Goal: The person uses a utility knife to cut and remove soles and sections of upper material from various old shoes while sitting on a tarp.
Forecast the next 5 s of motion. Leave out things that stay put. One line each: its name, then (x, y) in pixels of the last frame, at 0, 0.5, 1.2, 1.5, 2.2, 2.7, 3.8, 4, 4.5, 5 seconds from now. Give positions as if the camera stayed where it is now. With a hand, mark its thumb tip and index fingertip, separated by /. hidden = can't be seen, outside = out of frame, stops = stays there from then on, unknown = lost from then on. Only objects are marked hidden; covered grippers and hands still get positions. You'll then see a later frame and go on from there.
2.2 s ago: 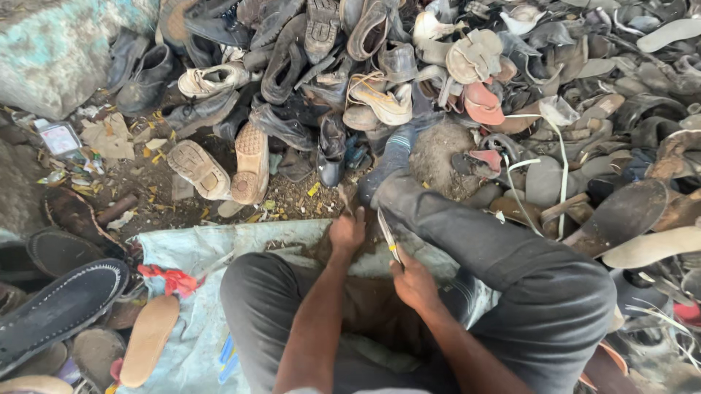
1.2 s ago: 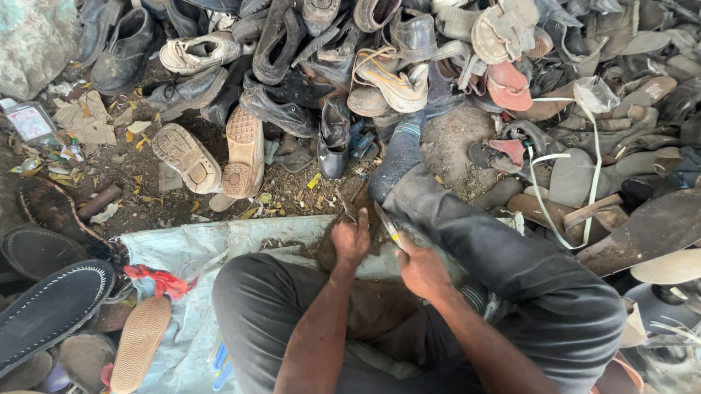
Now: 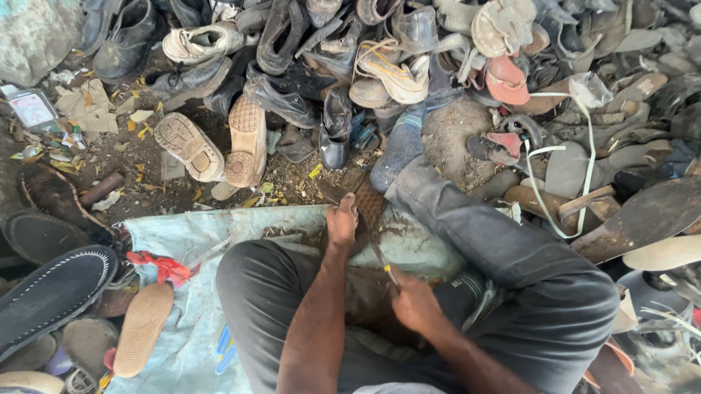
utility knife with yellow handle: (383, 262) (384, 269) (383, 269) (382, 269) (413, 244) (409, 234) (412, 256) (408, 262) (418, 256) (412, 271)
worn brown insole layer: (337, 200) (355, 192) (362, 189) (358, 191) (362, 188) (353, 192) (355, 206) stops
left hand: (350, 195)/(350, 211) (382, 219)/(361, 219) (377, 207)/(352, 212) (366, 219)/(349, 217) (389, 199)/(381, 208) (383, 208)/(384, 219) (372, 211)/(372, 226) stops
right hand: (389, 285)/(390, 263) (389, 289)/(387, 271) (388, 291)/(389, 273) (387, 291)/(388, 273) (416, 271)/(423, 248) (414, 257)/(416, 234) (419, 280)/(421, 259) (414, 284)/(416, 263) (426, 281)/(428, 261) (415, 298)/(420, 275)

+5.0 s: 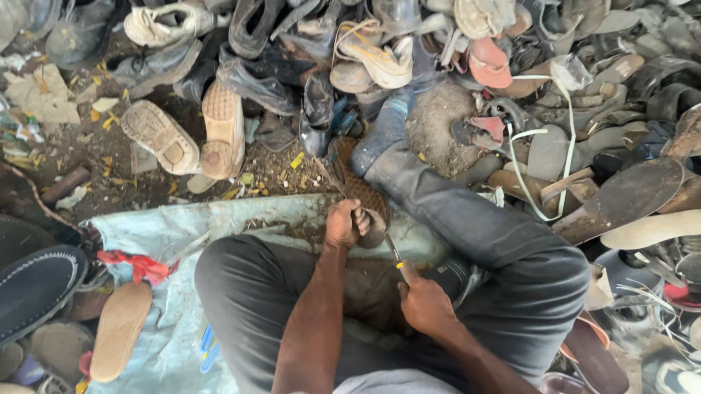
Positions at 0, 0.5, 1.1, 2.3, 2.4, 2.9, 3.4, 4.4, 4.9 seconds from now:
utility knife with yellow handle: (396, 258) (390, 274) (368, 279) (359, 200) (352, 197) (366, 223) (368, 233) (382, 244) (375, 254)
worn brown insole layer: (342, 194) (341, 197) (338, 192) (323, 189) (325, 186) (328, 198) (324, 208) (323, 219) (318, 221)
left hand: (355, 200)/(354, 213) (345, 199)/(344, 212) (341, 198)/(338, 213) (328, 194)/(323, 206) (327, 194)/(323, 206) (322, 199)/(321, 213) (319, 203)/(318, 217) (311, 210)/(311, 223) (308, 213)/(309, 227)
right hand: (401, 285)/(405, 261) (395, 301)/(396, 290) (370, 302)/(369, 279) (372, 222)/(370, 201) (363, 216)/(362, 196) (374, 242)/(371, 220) (380, 252)/(376, 228) (389, 257)/(383, 235) (386, 270)/(378, 248)

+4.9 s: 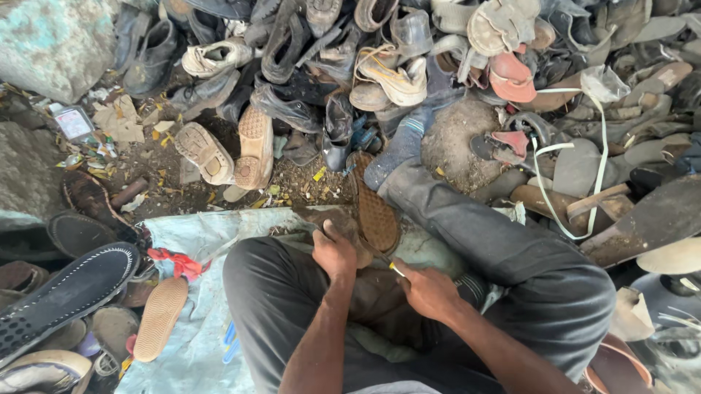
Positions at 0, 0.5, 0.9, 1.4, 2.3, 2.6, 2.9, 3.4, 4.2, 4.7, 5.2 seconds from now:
utility knife with yellow handle: (390, 264) (396, 272) (378, 257) (362, 254) (402, 280) (402, 269) (404, 241) (409, 280) (428, 284) hidden hidden
brown waffle-pattern shoe sole: (375, 207) (375, 207) (375, 207) (375, 207) (375, 207) (375, 207) (375, 207) (375, 207) (375, 207) (364, 190) (365, 195)
worn brown insole layer: (337, 230) (336, 228) (327, 230) (321, 229) (368, 212) (365, 209) (366, 215) (369, 216) (367, 215) (406, 208) (416, 215)
left hand: (328, 222)/(329, 235) (327, 221)/(329, 234) (322, 227)/(324, 240) (316, 230)/(319, 245) (368, 220)/(358, 215) (368, 229)/(359, 222) (380, 249)/(367, 234) (375, 252)/(361, 228) (374, 231)/(371, 220) (376, 220)/(373, 208) (374, 230)/(378, 216)
right hand: (400, 280)/(393, 258) (407, 283)/(399, 263) (389, 271)/(380, 251) (380, 262)/(372, 250) (415, 288)/(407, 277) (410, 286)/(403, 269) (414, 264)/(406, 251) (420, 293)/(409, 283) (423, 287)/(424, 270) (382, 232)/(377, 245) (389, 233)/(381, 242)

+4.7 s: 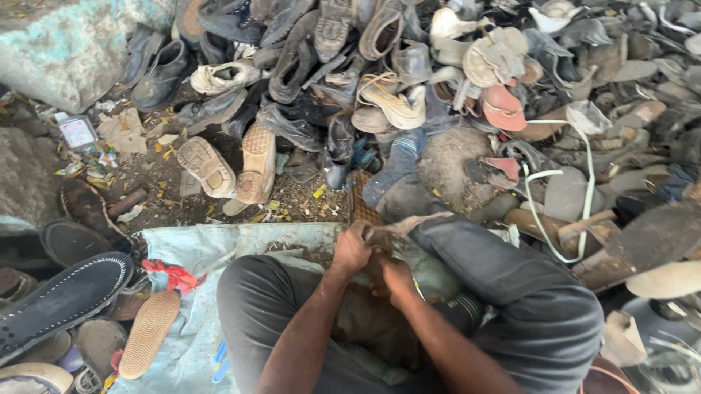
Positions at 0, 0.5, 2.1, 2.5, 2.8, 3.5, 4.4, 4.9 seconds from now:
brown waffle-pattern shoe sole: (365, 208) (364, 213) (359, 201) (356, 214) (348, 189) (289, 162) (281, 186) (291, 189)
worn brown insole layer: (403, 228) (413, 235) (357, 177) (694, 294) (694, 294) hidden hidden hidden
tan insole strip: hidden hidden hidden hidden hidden (311, 179) (315, 225) (349, 244)
left hand: (373, 239)/(370, 228) (370, 249)/(375, 235) (385, 202)/(372, 176) (484, 233)/(501, 191) (359, 193)/(349, 170) (287, 157)/(278, 154) (263, 172)/(253, 182) (264, 167)/(253, 183)
right hand: (378, 252)/(373, 265) (384, 254)/(377, 262) (383, 221)/(386, 219) (392, 219)/(393, 214) (358, 188)/(362, 176) (300, 192)/(307, 195) (314, 242)/(321, 251) (363, 273)/(375, 282)

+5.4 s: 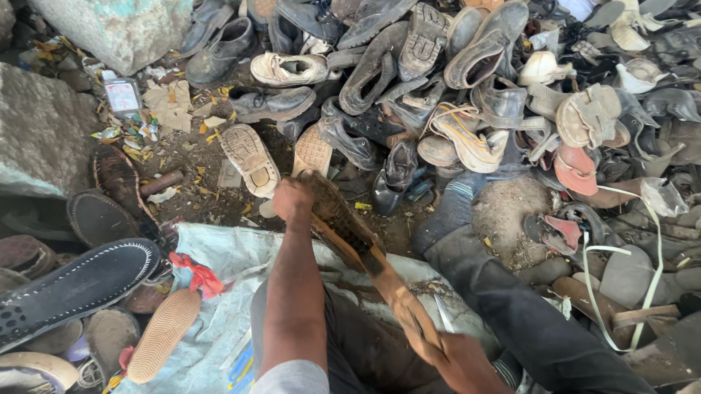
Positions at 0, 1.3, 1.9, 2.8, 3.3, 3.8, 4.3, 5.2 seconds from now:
brown waffle-pattern shoe sole: (340, 219) (343, 214) (317, 222) (312, 221) (351, 216) (370, 189) (382, 223) (375, 232)
tan insole strip: (405, 304) (377, 275) (390, 283) (416, 339) (647, 294) hidden hidden hidden
left hand: (307, 176)/(294, 189) (312, 183)/(298, 173) (370, 197)/(360, 213) (346, 184)/(339, 197) (361, 201)/(345, 194) (344, 163)/(341, 168) (382, 183)/(370, 187) (354, 240)/(353, 228)
right hand: (426, 343)/(436, 343) (368, 227)/(374, 225) (375, 231)/(377, 237) (391, 302)/(391, 288) (641, 320)/(634, 307) (419, 267)/(438, 241) (391, 250)/(396, 237) (383, 253)/(376, 252)

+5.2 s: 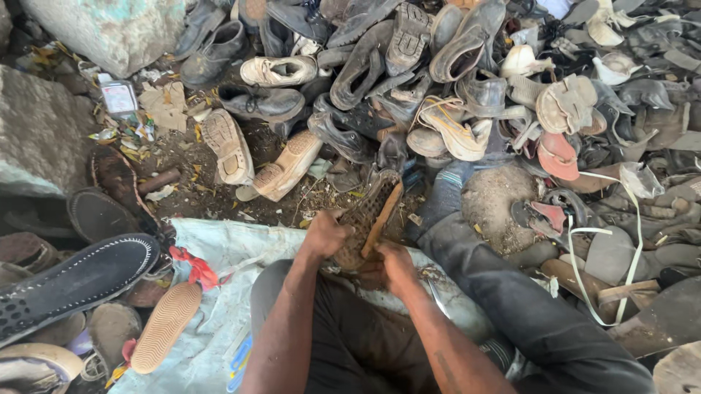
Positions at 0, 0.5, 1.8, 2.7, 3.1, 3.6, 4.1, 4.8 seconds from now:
utility knife with yellow handle: (435, 295) (435, 295) (435, 295) (445, 307) (455, 321) (447, 298) (456, 265) (441, 251)
brown waffle-pattern shoe sole: (367, 222) (370, 228) (367, 245) (341, 235) (339, 233) (337, 234) stops
left hand: (346, 229)/(346, 219) (346, 233)/(353, 217) (349, 241)/(357, 225) (389, 242)/(385, 235) (392, 245)/(391, 229) (394, 238)/(388, 235) (390, 236)/(385, 235) (388, 237)/(384, 238)
right hand: (375, 242)/(369, 241) (361, 252)/(359, 256) (391, 266)/(391, 250) (433, 320)/(437, 305) (437, 321)/(436, 309) (425, 305)/(425, 295) (420, 281)/(419, 285) (409, 266)/(409, 258)

